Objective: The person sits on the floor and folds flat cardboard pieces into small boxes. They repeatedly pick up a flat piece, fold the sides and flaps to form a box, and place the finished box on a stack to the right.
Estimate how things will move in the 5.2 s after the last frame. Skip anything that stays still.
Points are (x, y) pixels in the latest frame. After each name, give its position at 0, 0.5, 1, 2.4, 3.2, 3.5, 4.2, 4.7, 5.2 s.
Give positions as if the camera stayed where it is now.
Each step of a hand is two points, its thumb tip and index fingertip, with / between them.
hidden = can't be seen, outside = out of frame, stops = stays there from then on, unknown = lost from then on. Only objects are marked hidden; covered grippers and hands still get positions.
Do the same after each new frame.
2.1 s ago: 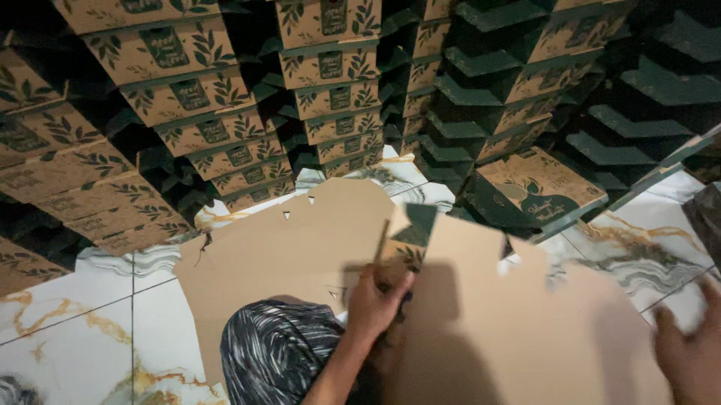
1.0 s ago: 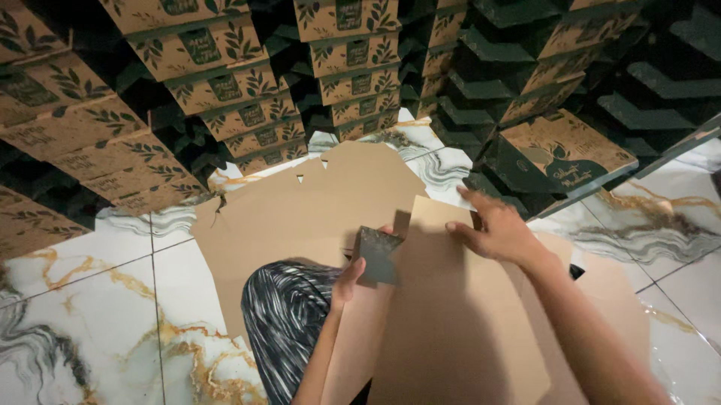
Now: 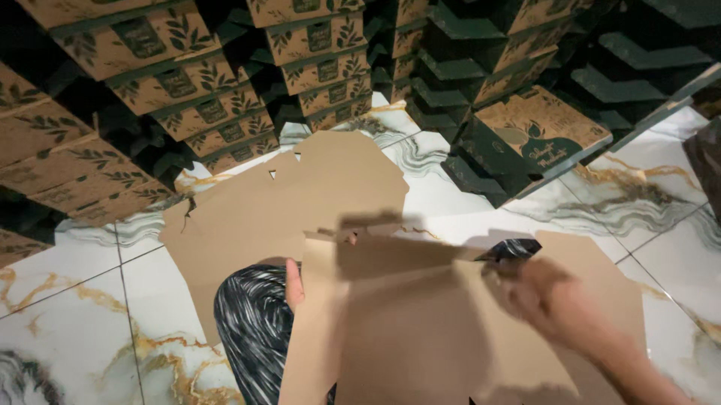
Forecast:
brown and green leaf-print cardboard box: (451, 326) (427, 313) (420, 323) (404, 300) (398, 288) (411, 275) (436, 265) (449, 259) (461, 253)
left hand: (300, 268)/(340, 247) (259, 225)/(313, 209) (253, 231)/(303, 214) (241, 244)/(287, 220) (231, 229)/(283, 207) (247, 216)/(291, 193) (271, 207)/(309, 183) (308, 208)/(340, 184) (302, 209)/(308, 186)
right hand: (519, 295)/(509, 275) (541, 241)/(533, 215) (523, 326)/(518, 292) (509, 291)/(555, 256) (531, 319)/(532, 291) (512, 363)/(460, 298) (459, 341)/(417, 292) (414, 291)/(414, 275) (353, 369)/(340, 329)

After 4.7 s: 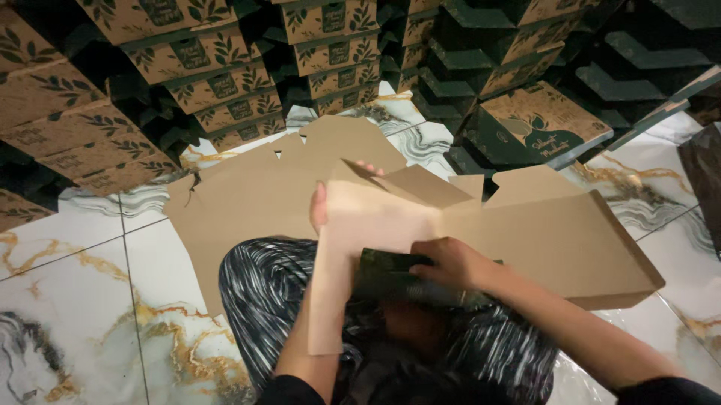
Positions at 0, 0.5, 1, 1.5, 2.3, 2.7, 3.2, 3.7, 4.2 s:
brown and green leaf-print cardboard box: (451, 242) (464, 233) (468, 241) (457, 241) (510, 262) (492, 238) (390, 154) (443, 166) (437, 198)
left hand: (316, 186)/(348, 164) (310, 186)/(316, 164) (311, 186)/(351, 161) (382, 193)/(416, 191) (427, 243)/(433, 238) (399, 235)/(425, 242) (381, 204)/(318, 171) (422, 232)/(393, 199) (407, 186)/(427, 188)
right hand: (415, 272)/(415, 257) (355, 339)/(345, 299) (371, 268)/(379, 219) (485, 258)/(496, 226) (462, 282)/(469, 251) (424, 296)/(426, 268) (473, 303)/(458, 275) (487, 174)/(513, 123) (496, 161)/(469, 145)

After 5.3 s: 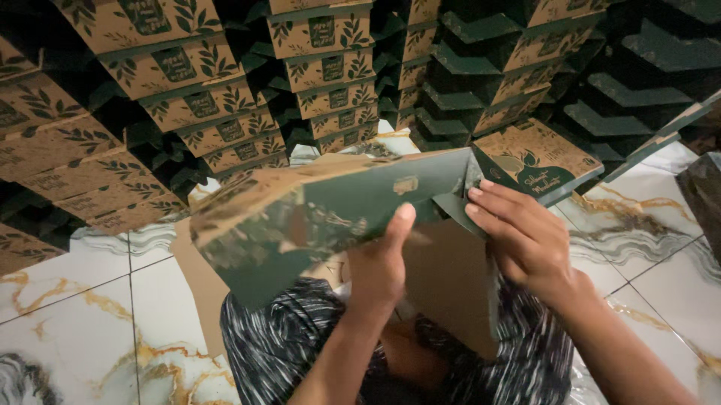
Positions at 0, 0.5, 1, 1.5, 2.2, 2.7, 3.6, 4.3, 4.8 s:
brown and green leaf-print cardboard box: (360, 225) (379, 234) (347, 224) (358, 247) (346, 230) (329, 180) (322, 224) (354, 224) (354, 227)
left hand: (403, 212)/(395, 201) (431, 235)/(424, 216) (435, 235)/(430, 233) (401, 253)/(396, 248) (398, 244)/(398, 237) (402, 213)/(402, 202) (375, 198)/(380, 197) (370, 199)/(376, 196) (383, 210)/(395, 209)
right hand: (497, 229)/(474, 207) (481, 222)/(463, 202) (371, 305)/(366, 262) (448, 232)/(428, 195) (408, 233)/(410, 200) (465, 207)/(485, 175) (380, 260)/(398, 202) (467, 251)/(450, 231) (447, 249)/(439, 229)

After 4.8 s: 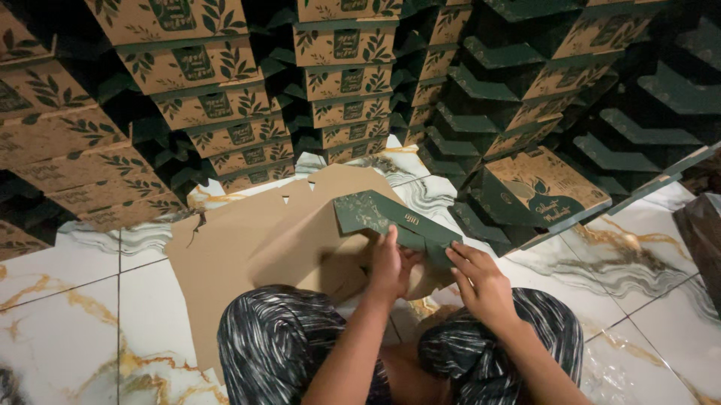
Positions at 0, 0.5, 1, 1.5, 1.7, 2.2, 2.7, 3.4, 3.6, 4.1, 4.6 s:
brown and green leaf-print cardboard box: (360, 242) (360, 248) (347, 240) (364, 242) (357, 253) (360, 251) (387, 236) (389, 249) (392, 249) (527, 166) (577, 180)
left hand: (390, 226)/(401, 226) (408, 236)/(419, 239) (425, 244)/(423, 257) (407, 255)/(403, 258) (404, 258)/(399, 259) (394, 235)/(389, 229) (402, 234)/(412, 225) (363, 262)/(346, 242) (369, 265)/(357, 259) (480, 204)/(452, 180) (401, 258)/(397, 248)
right hand: (455, 272)/(449, 251) (430, 258)/(438, 222) (391, 215)/(398, 205) (430, 237)/(422, 215) (420, 241)/(421, 225) (419, 244)/(428, 210) (436, 237)/(432, 230) (426, 248)/(430, 242) (427, 245)/(418, 246) (628, 223)/(612, 192) (642, 188)/(629, 185)

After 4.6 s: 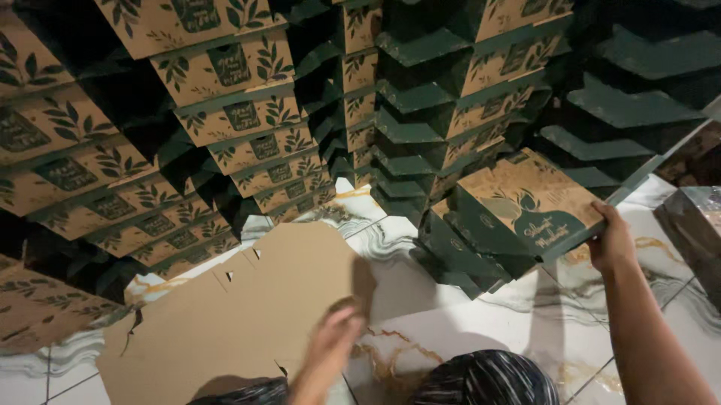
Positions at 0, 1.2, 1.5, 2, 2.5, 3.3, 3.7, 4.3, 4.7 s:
brown and green leaf-print cardboard box: (530, 205) hidden hidden hidden hidden (523, 192) stops
flat die-cut cardboard sheet: (242, 321) (242, 321) (238, 334) (292, 336) (293, 328) (312, 336) (324, 331) (322, 321) (305, 307)
stack of flat cardboard sheets: hidden (253, 342) (244, 338) (284, 345) (273, 334) (284, 356) (285, 354) outside outside
left hand: (357, 324)/(354, 310) (290, 285)/(292, 284) (291, 284)/(293, 283) (292, 293)/(297, 296) (285, 291)/(289, 291) (208, 377)/(199, 362) (210, 359)/(212, 345) (215, 353)/(220, 336) (185, 352)/(182, 355)
right hand: (600, 201)/(587, 198) (278, 259)/(280, 240) (250, 267)/(248, 249) (324, 260)/(327, 245) (300, 275)/(301, 250) (423, 306)/(427, 304) (420, 308)/(452, 296) (439, 301)/(457, 300) (429, 294)/(433, 299)

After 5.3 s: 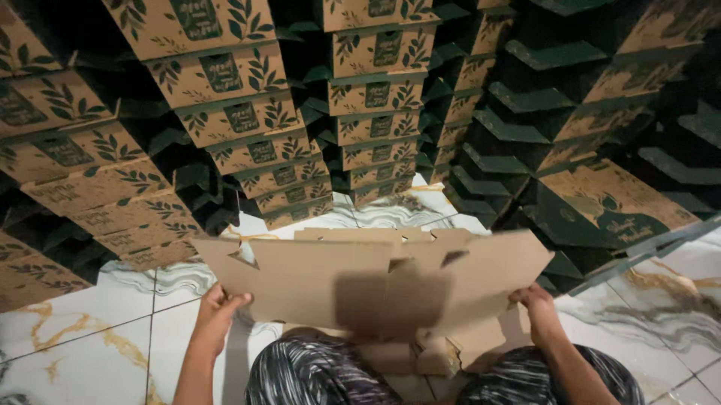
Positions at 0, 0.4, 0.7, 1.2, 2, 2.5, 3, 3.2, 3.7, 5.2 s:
flat die-cut cardboard sheet: (377, 287) (388, 268) (397, 292) (394, 292) (405, 293) (404, 297) (409, 299) (413, 299) (402, 305) (376, 295)
left hand: (250, 291)/(248, 277) (275, 263)/(268, 252) (295, 305)/(301, 299) (308, 313)/(313, 299) (315, 318)/(309, 298) (314, 319)/(312, 310) (309, 317)/(310, 304) (309, 327)/(304, 310) (304, 325)/(303, 311) (269, 315)/(273, 308)
right hand: (514, 287)/(509, 281) (510, 271)/(511, 273) (506, 293)/(510, 309) (345, 208)/(348, 192) (304, 271)/(317, 258) (375, 217)/(382, 227) (401, 236)/(396, 250) (428, 229)/(431, 233) (422, 296)/(425, 272) (489, 271)/(492, 277)

